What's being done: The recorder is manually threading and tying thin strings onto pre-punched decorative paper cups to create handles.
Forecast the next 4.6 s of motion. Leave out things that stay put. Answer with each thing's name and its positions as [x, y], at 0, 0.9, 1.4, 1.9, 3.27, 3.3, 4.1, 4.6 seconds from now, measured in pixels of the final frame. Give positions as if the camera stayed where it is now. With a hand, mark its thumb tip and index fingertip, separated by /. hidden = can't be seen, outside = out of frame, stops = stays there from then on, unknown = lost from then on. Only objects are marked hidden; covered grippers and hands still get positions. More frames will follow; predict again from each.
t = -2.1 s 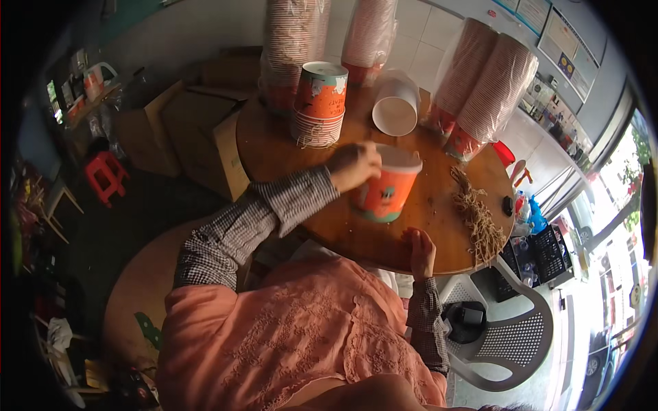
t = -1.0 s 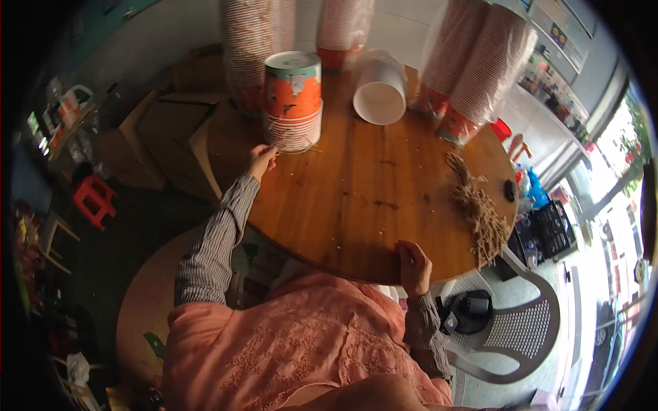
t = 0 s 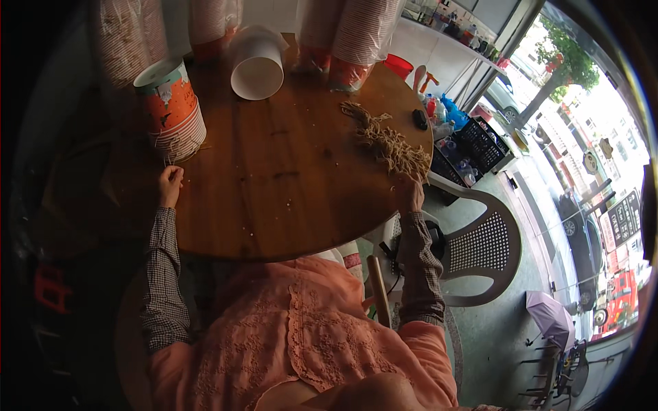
piece of thin twine: hidden [308, 132] [300, 121] stops
left hand: [182, 167]/[183, 171] [281, 116]/[284, 116] [273, 122]/[276, 128] [280, 131]/[283, 135] [275, 124]/[274, 131] [276, 125]/[274, 131] [276, 134]/[275, 131] [274, 132]/[273, 129]
right hand: [400, 178]/[400, 175] [303, 111]/[302, 117] [327, 113]/[329, 115] [284, 128]/[282, 127] [281, 124]/[280, 126] [281, 125]/[281, 127] [284, 133]/[284, 132] [285, 131]/[286, 130]

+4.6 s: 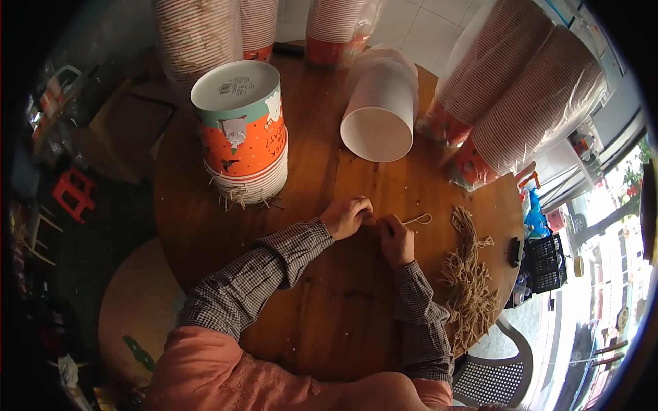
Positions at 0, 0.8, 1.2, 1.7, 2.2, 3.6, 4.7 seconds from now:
orange Halloween paper cup: [377, 129] [377, 129] [377, 129] [376, 129] [372, 151] [379, 205] [340, 204]
piece of thin twine: [409, 221] [401, 224] [414, 192] [420, 154] [422, 178] [393, 242] [393, 249]
left hand: [368, 214]/[368, 211] [364, 216]/[364, 212] [341, 144]/[334, 129] [346, 129]/[337, 125] [339, 154]/[329, 149] [342, 236]/[344, 226] [351, 253]/[345, 227]
right hand: [381, 221]/[383, 220] [371, 224]/[371, 223] [419, 173]/[417, 174] [421, 146]/[416, 147] [420, 167]/[413, 167] [361, 255]/[360, 252] [374, 261]/[369, 259]

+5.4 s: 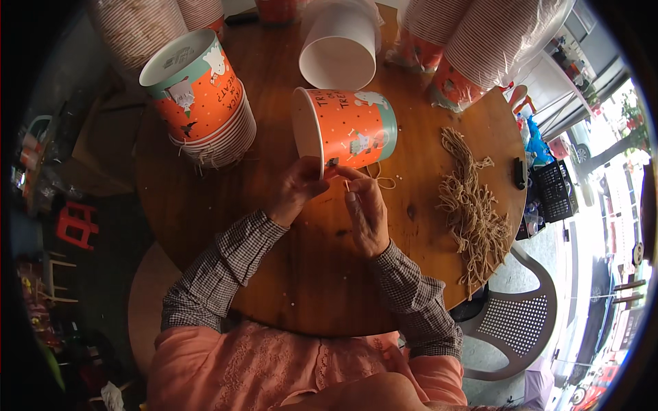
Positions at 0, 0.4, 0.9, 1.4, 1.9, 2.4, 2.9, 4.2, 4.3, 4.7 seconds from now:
piece of thin twine: [375, 177] [375, 178] [377, 178] [373, 183] [375, 174] [373, 176] [376, 174] [366, 167] [373, 168] [363, 169]
left hand: [326, 181]/[327, 162] [328, 185]/[331, 167] [330, 181]/[331, 169] [321, 174]/[324, 161] [331, 185]/[334, 170] [341, 188]/[347, 177] [354, 183]/[361, 173] [335, 174]/[336, 172] [355, 194]/[356, 189] [355, 167]/[357, 148]
right hand: [348, 194]/[349, 191] [349, 191]/[348, 187] [352, 189]/[351, 185] [341, 200]/[339, 194] [350, 190]/[350, 188] [356, 190]/[357, 187] [367, 186]/[366, 184] [365, 179]/[362, 178] [365, 181]/[363, 177] [365, 182]/[365, 169]

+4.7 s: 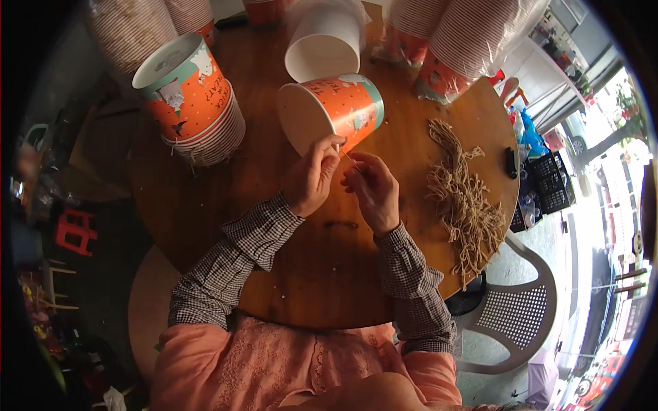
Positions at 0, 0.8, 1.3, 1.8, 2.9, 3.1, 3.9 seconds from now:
orange Halloween paper cup: [330, 115] [331, 111] [340, 117] [343, 113] [346, 112] [343, 110] [352, 114]
piece of thin twine: [349, 158] [353, 165] [358, 175] [356, 171] [363, 174] [353, 166] [358, 176]
left hand: [340, 156]/[341, 138] [327, 146]/[330, 140] [356, 175]/[358, 171] [347, 160]/[353, 160] [348, 160]/[351, 156] [337, 151]/[338, 147] [353, 168]/[357, 170]
right hand: [351, 172]/[352, 159] [367, 170]/[368, 161] [370, 167]/[370, 162] [363, 176]/[366, 162] [379, 174]/[382, 170] [368, 175]/[368, 169] [362, 169]/[360, 163]

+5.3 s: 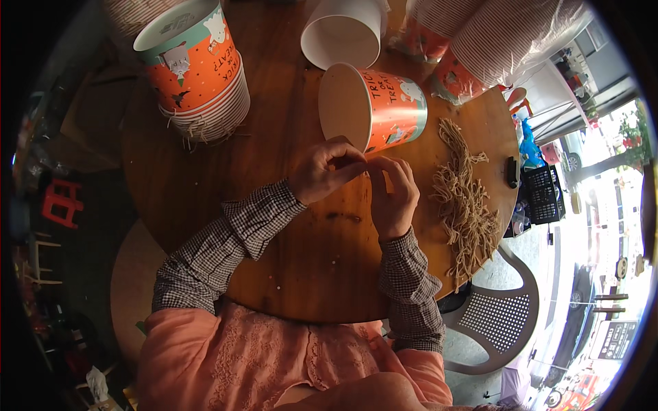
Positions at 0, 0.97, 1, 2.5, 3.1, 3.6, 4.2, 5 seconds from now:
orange Halloween paper cup: [371, 109] [373, 112] [372, 111] [370, 118] [300, 273] [327, 304] [342, 316] [352, 317]
piece of thin twine: [367, 169] [368, 170] [368, 169] [344, 185] [394, 331] [357, 382] [383, 365] [374, 329]
left hand: [363, 166]/[364, 161] [359, 156]/[362, 158] [357, 155]/[360, 157] [352, 166]/[351, 161] [324, 225]/[339, 223] [314, 315]/[317, 319] [284, 301]/[293, 302] [320, 356]/[323, 350]
right hand: [376, 167]/[375, 161] [382, 163]/[384, 158] [382, 164]/[384, 158] [382, 159]/[394, 145] [491, 372]/[499, 372] outside outside [406, 345]/[409, 334]

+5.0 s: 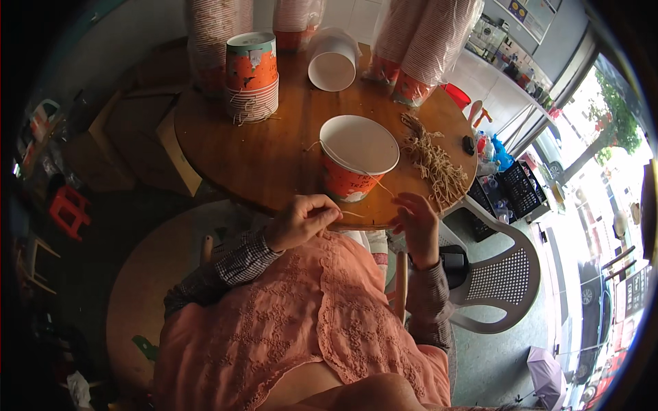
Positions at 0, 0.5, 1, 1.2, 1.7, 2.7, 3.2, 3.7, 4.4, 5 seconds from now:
orange Halloween paper cup: [357, 158] [357, 158] [357, 158] [357, 158] [357, 158] [332, 168] [331, 168] stops
piece of thin twine: [374, 180] [364, 184] [358, 184] [360, 185] [351, 171] [350, 167] [350, 166] [347, 166] [341, 181] [345, 172]
left hand: [339, 212]/[340, 217] [337, 220]/[336, 220] [339, 211]/[333, 227] [340, 218]/[335, 218] [357, 202]/[358, 190] [342, 194]/[349, 177] [343, 189]/[349, 176] [347, 186]/[344, 183] [338, 178]/[338, 173] [346, 181]/[342, 175]
right hand: [404, 208]/[402, 193] [354, 226]/[352, 220] [355, 226]/[355, 224] [355, 226]/[356, 223] [408, 174]/[406, 171] [373, 198]/[366, 198] [368, 193]/[361, 192] [349, 191]/[350, 190] [351, 184]/[353, 178] [357, 177]/[355, 168]

